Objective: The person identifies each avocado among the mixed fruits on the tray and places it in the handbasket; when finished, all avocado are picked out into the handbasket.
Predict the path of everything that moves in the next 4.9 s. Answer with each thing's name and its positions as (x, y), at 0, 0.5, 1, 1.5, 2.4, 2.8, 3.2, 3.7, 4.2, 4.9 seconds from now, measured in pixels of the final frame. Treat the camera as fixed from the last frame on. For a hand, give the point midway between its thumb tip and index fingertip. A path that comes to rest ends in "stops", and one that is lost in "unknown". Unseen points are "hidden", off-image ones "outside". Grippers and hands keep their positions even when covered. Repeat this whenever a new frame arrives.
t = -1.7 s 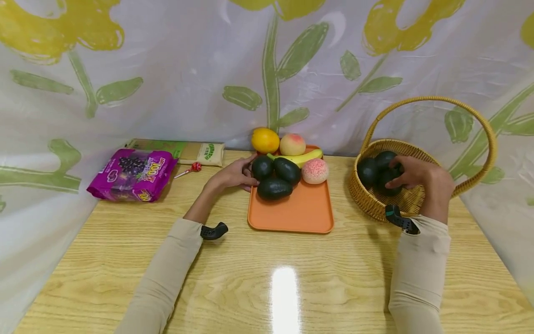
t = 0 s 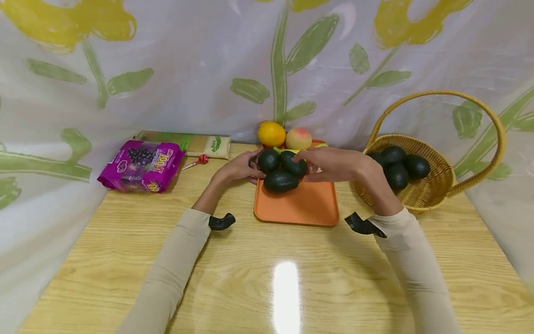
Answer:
dark green avocado: (280, 182) (279, 186) (278, 192) (280, 194) (282, 195) (283, 192) (284, 187) (297, 178) (318, 162) (372, 143)
right hand: (291, 175) (271, 189) (279, 197) (268, 198) (270, 199) (270, 197) (273, 192) (283, 182) (303, 164) (354, 143)

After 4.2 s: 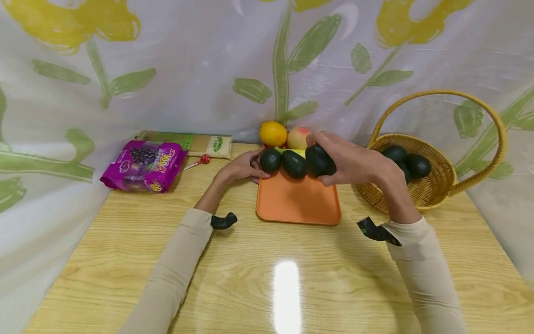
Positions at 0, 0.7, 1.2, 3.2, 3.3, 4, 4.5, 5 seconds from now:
dark green avocado: (320, 161) (375, 142) (417, 151) hidden hidden (429, 186) stops
right hand: (306, 163) (356, 143) (400, 143) unknown

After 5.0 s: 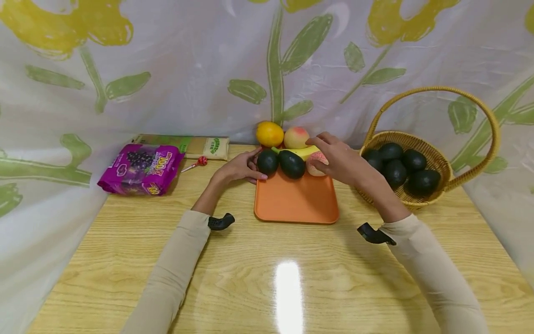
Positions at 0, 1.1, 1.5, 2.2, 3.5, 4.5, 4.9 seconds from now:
dark green avocado: (291, 164) (291, 165) (291, 165) (291, 166) (348, 153) (384, 172) (381, 181)
right hand: (300, 155) (280, 164) (280, 166) (279, 168) (333, 157) (369, 175) (368, 177)

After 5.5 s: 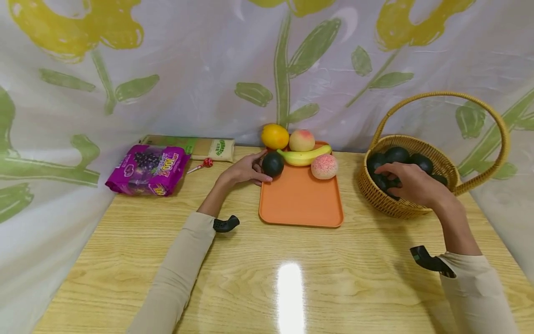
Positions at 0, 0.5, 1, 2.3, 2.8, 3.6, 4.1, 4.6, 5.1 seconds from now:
dark green avocado: (273, 164) (273, 164) (273, 164) (273, 164) (272, 164) (272, 165) (279, 154) (298, 152) (328, 145)
right hand: (372, 182) (370, 180) (352, 170) (269, 158) (261, 161) (261, 169) (268, 158) (286, 155) (312, 147)

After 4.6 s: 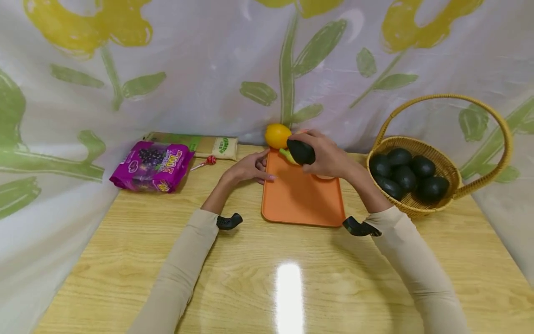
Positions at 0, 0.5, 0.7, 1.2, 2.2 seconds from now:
dark green avocado: (301, 151) (331, 144) (338, 141) (368, 146) (417, 196)
right hand: (290, 154) (315, 146) (324, 143) (355, 148) (408, 194)

